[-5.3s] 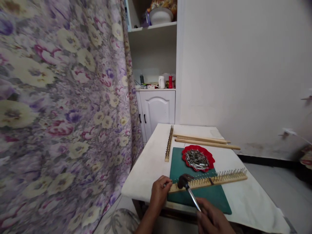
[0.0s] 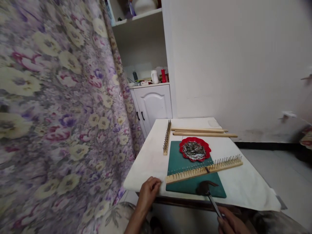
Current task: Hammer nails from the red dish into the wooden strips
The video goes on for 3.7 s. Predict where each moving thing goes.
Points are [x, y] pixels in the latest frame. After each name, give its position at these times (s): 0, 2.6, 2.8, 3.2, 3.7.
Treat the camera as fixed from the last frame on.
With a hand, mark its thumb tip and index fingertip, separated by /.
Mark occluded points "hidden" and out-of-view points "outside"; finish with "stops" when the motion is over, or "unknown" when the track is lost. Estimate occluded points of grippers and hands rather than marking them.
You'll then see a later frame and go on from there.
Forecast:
claw hammer with metal shaft: hidden [190, 192] [179, 185] [175, 183] [176, 182]
left hand: [159, 182]/[162, 185] [170, 178]/[171, 183] stops

